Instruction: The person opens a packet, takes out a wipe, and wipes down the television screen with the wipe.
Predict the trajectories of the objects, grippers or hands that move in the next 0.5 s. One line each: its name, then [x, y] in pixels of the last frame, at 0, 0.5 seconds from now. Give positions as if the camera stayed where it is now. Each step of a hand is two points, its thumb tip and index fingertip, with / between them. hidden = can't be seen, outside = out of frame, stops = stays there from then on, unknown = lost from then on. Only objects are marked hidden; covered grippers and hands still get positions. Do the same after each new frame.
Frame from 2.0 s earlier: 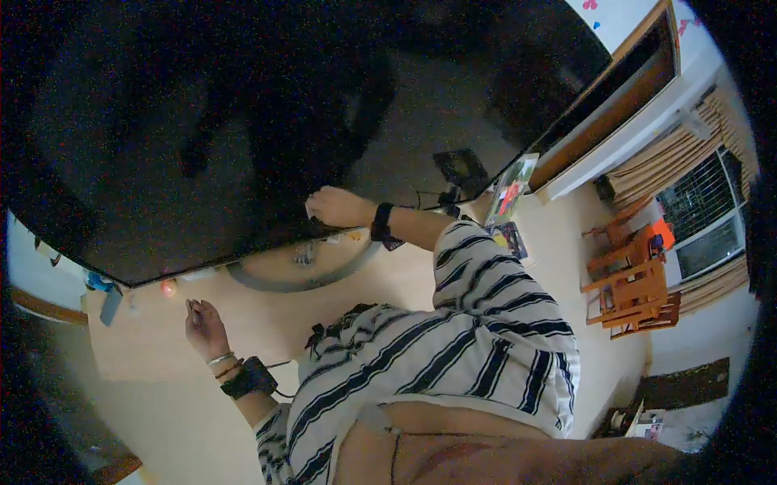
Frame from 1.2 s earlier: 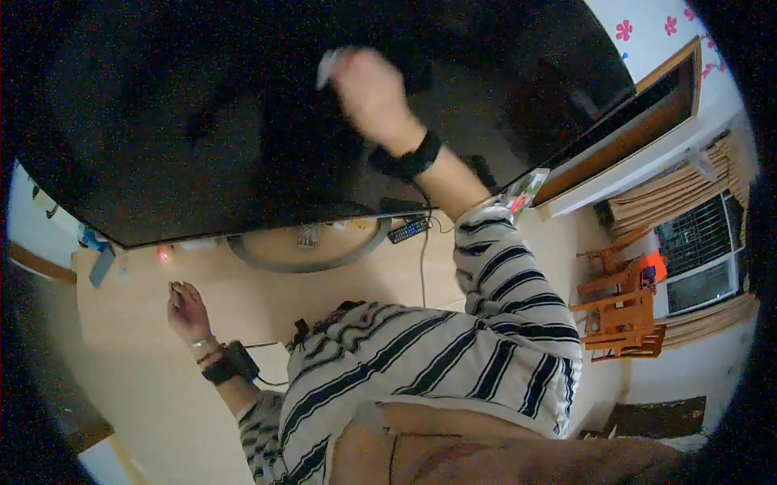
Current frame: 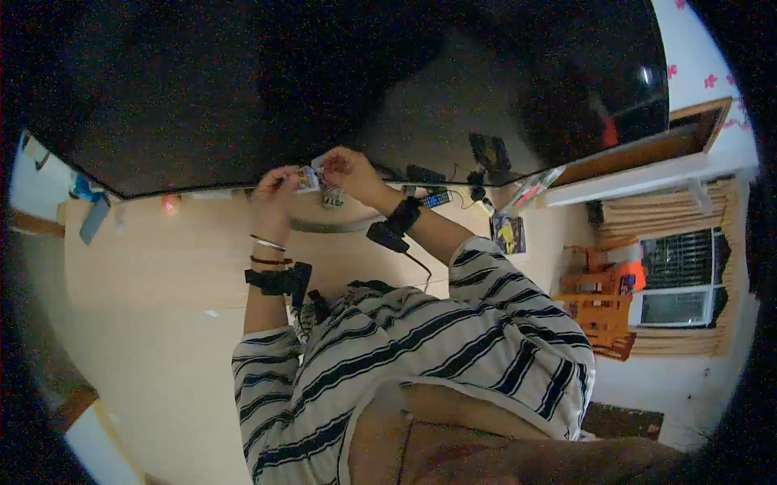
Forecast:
white wipe: [319, 162] [328, 181]
left hand: [294, 174]/[293, 168] [334, 188]/[331, 185]
right hand: [323, 175]/[319, 162] [337, 199]/[338, 190]

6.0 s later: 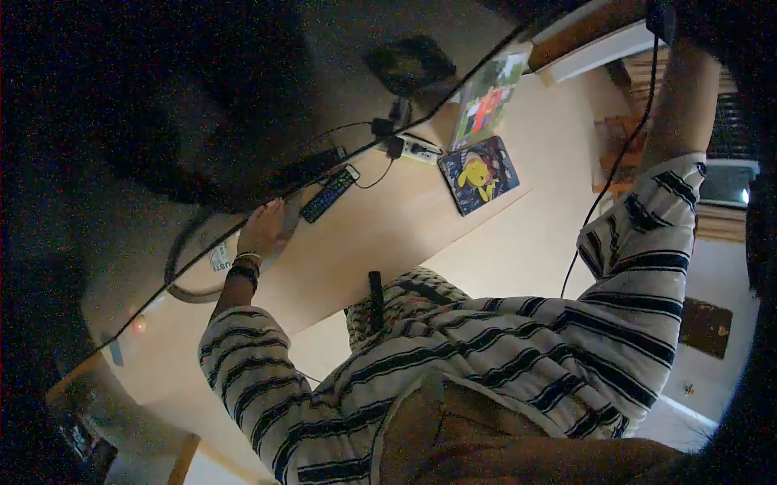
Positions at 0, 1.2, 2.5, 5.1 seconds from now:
left hand: [282, 236]/[284, 200] [228, 243]/[223, 238] [206, 254]/[201, 259] unknown

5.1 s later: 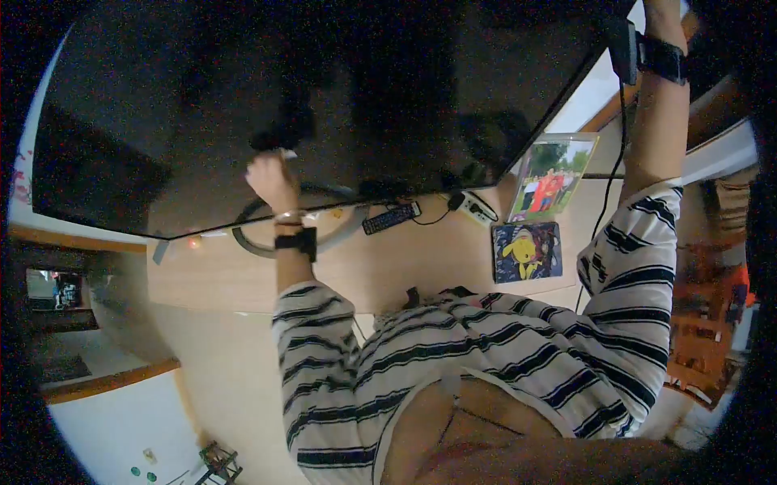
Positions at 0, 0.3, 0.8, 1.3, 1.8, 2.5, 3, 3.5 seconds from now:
white wipe: hidden [259, 183] [300, 170] [230, 215] [146, 263] hidden hidden hidden
small colorful wipe packet: hidden hidden hidden [255, 205] [141, 252] hidden hidden hidden

